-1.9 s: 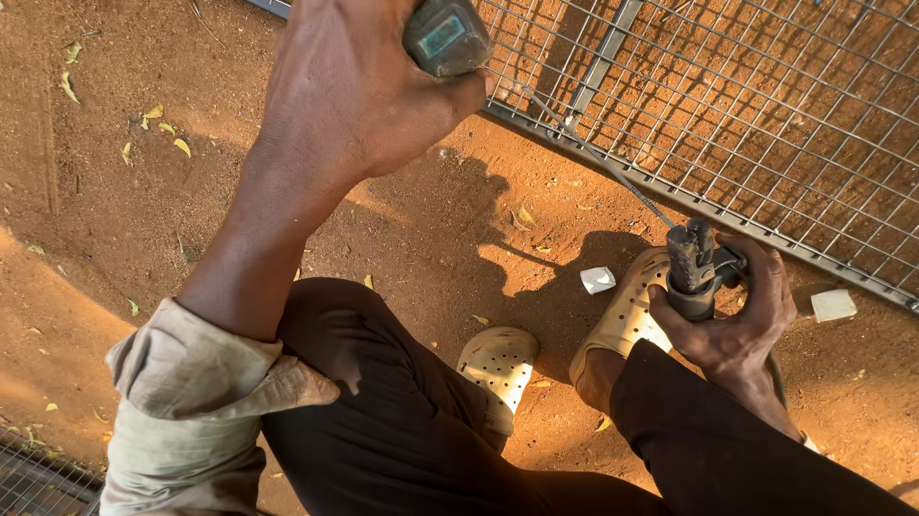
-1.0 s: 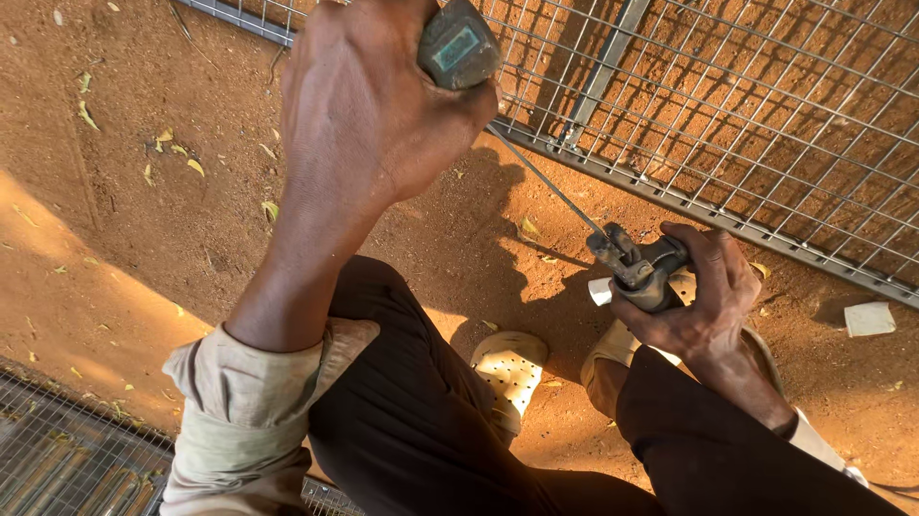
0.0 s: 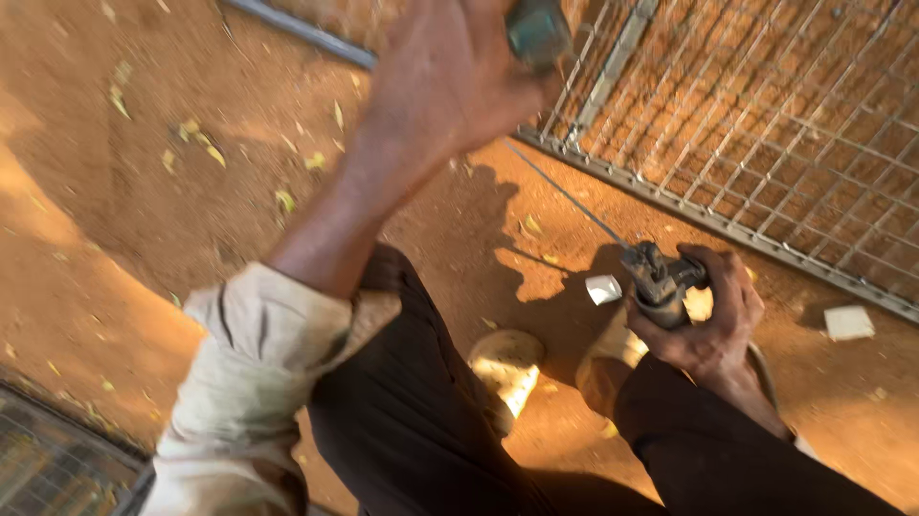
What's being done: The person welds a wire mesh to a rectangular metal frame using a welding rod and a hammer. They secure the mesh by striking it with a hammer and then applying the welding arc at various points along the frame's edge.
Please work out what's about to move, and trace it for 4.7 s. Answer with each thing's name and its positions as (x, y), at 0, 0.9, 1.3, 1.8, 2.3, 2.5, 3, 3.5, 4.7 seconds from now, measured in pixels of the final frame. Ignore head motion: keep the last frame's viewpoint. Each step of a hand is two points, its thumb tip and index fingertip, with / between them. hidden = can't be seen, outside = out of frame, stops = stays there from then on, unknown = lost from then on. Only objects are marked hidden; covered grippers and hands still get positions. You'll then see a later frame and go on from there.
hammer with teal-labelled handle: (537, 33) (520, 26) (519, 52) (523, 13) (527, 30) (526, 29) (525, 31) (523, 30) outside
welding electrode holder with rod: (656, 284) (654, 271) (648, 251) (639, 239) (627, 236) (627, 234) (629, 232) (637, 221) hidden
left hand: (540, 58)/(533, 5) (524, 57)/outside (520, 66)/(508, 50) (534, 29)/(513, 10) (543, 51)/(516, 23) (542, 49)/(515, 28) (546, 50)/(517, 20) (543, 49)/(513, 19) (487, 46)/outside
right hand: (635, 295)/(684, 247) (632, 283)/(679, 239) (632, 262)/(679, 213) (623, 249)/(669, 201) (609, 248)/(658, 198) (611, 246)/(657, 195) (616, 242)/(658, 192) (625, 236)/(667, 180) (767, 97)/(861, 4)

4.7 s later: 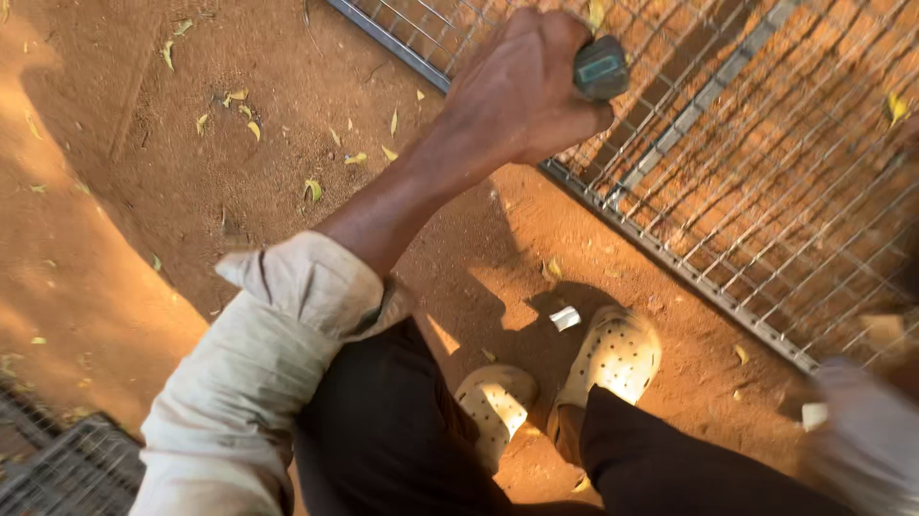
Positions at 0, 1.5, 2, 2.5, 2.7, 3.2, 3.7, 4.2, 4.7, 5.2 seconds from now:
hammer with teal-labelled handle: (600, 69) hidden hidden hidden hidden hidden hidden outside outside outside
welding electrode holder with rod: hidden (590, 231) (593, 234) (610, 211) (629, 201) (634, 216) (669, 257) (658, 206) (648, 154) (549, 173)
right hand: (811, 204)/(896, 149) (578, 246)/(622, 201) (578, 250)/(616, 205) (596, 238)/(640, 189) (608, 229)/(654, 176) (612, 236)/(652, 186) (635, 289)/(693, 233) (714, 280)/(802, 217) (636, 179)/(684, 123) (539, 185)/(567, 129)

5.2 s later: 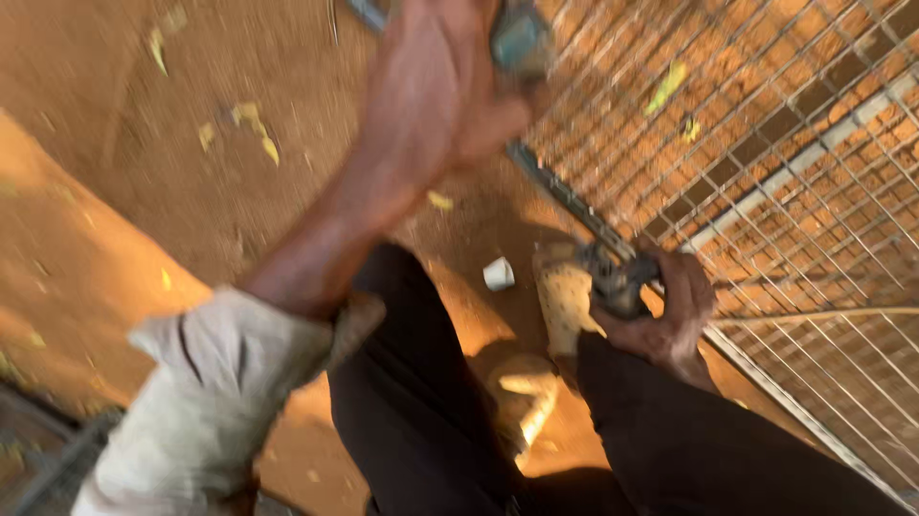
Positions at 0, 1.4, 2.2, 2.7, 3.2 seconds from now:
hammer with teal-labelled handle: (520, 40) (537, 49) (536, 54) (545, 54) (546, 46)
welding electrode holder with rod: (617, 281) (603, 258) (629, 232) (614, 239) (613, 261)
left hand: (540, 71)/(511, 16) (540, 72)/(512, 5) (550, 78)/(516, 26) (552, 73)/(524, 37) (553, 64)/(521, 30)
right hand: (603, 286)/(645, 243) (585, 262)/(629, 223) (601, 259)/(650, 205) (595, 260)/(641, 211) (589, 275)/(634, 225)

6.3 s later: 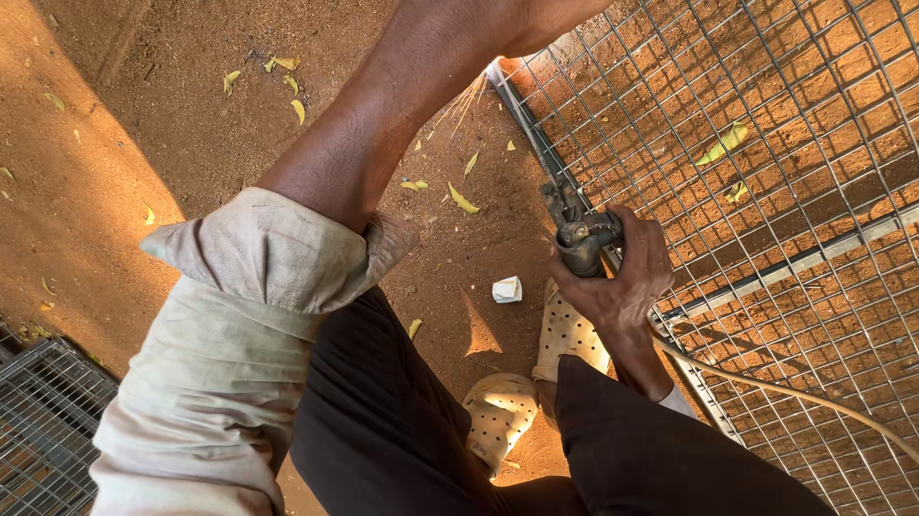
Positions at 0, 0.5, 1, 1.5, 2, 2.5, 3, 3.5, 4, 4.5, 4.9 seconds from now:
welding electrode holder with rod: (577, 234) (618, 206) (639, 222) (542, 145) (539, 163) (540, 158) (550, 161) (548, 164) (554, 164) (560, 164) (556, 154)
right hand: (561, 243)/(612, 207) (590, 235)/(645, 185) (598, 252)/(669, 194) (519, 183)/(565, 123) (524, 170)/(567, 128) (527, 165)/(569, 124) (518, 181)/(572, 127) (530, 170)/(576, 134) (536, 121)/(589, 48) (539, 177)/(588, 133) (537, 165)/(581, 119)

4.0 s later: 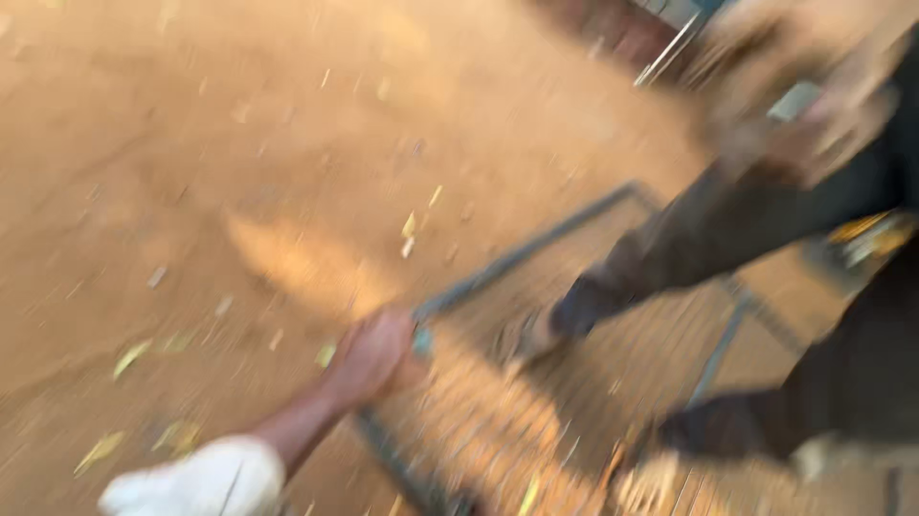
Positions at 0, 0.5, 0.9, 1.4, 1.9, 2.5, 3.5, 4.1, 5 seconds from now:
hammer with teal-labelled handle: (421, 341) (436, 308) (438, 296) (441, 298) (436, 298) (438, 297) (376, 271) (365, 260) (360, 258)
welding electrode holder with rod: (440, 482) (452, 479) (444, 472) (438, 467) (436, 468) (442, 462) (487, 446) (459, 384) (468, 393)
left hand: (410, 338)/(408, 327) (410, 324)/(406, 315) (422, 316)/(413, 291) (425, 317)/(413, 288) (427, 319)/(412, 287) (425, 317)/(411, 285) (373, 287)/(363, 276) (370, 271)/(357, 272) (367, 274)/(349, 266)
right hand: (437, 447)/(466, 404) (435, 492)/(468, 455) (429, 483)/(459, 446) (427, 481)/(455, 440) (425, 480)/(454, 440) (430, 478)/(462, 438) (467, 457)/(490, 438) (444, 398)/(470, 365) (451, 405)/(472, 381)

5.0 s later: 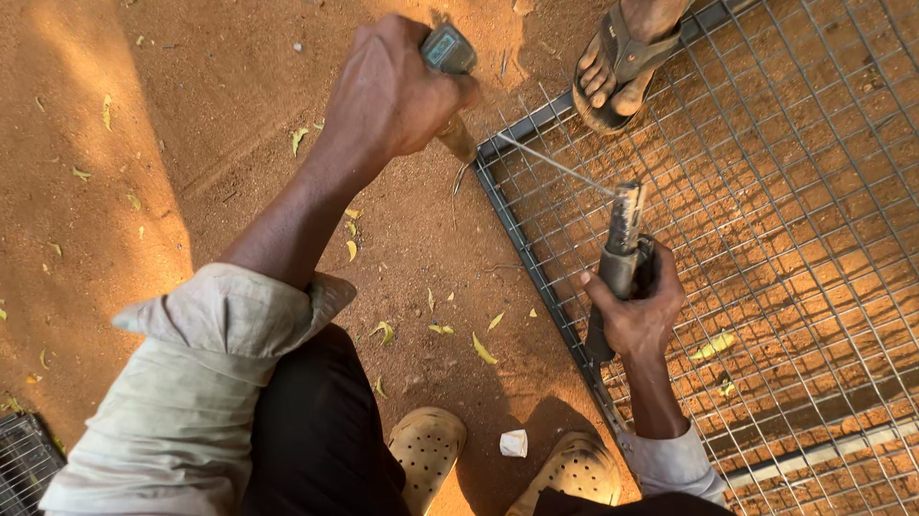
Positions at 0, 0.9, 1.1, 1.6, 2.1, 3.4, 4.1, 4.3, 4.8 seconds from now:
hammer with teal-labelled handle: (449, 60) (407, 126) (412, 124) (502, 68) (503, 52) (494, 51) (504, 59) (498, 60) (480, 64)
welding electrode holder with rod: (619, 261) (626, 331) (617, 325) (603, 298) (588, 257) (587, 255) (584, 253) (592, 255) (705, 352)
left hand: (458, 89)/(438, 74) (420, 170)/(410, 145) (417, 164)/(407, 131) (496, 106)/(484, 66) (500, 96)/(483, 55) (498, 80)/(474, 60) (495, 85)/(483, 86) (497, 82)/(481, 84) (484, 103)/(465, 69)
right hand: (587, 274)/(633, 244) (589, 338)/(631, 320) (582, 333)/(624, 313) (573, 320)/(622, 284) (560, 283)/(609, 241) (561, 277)/(604, 238) (557, 275)/(599, 237) (566, 277)/(607, 242) (697, 358)/(699, 317)

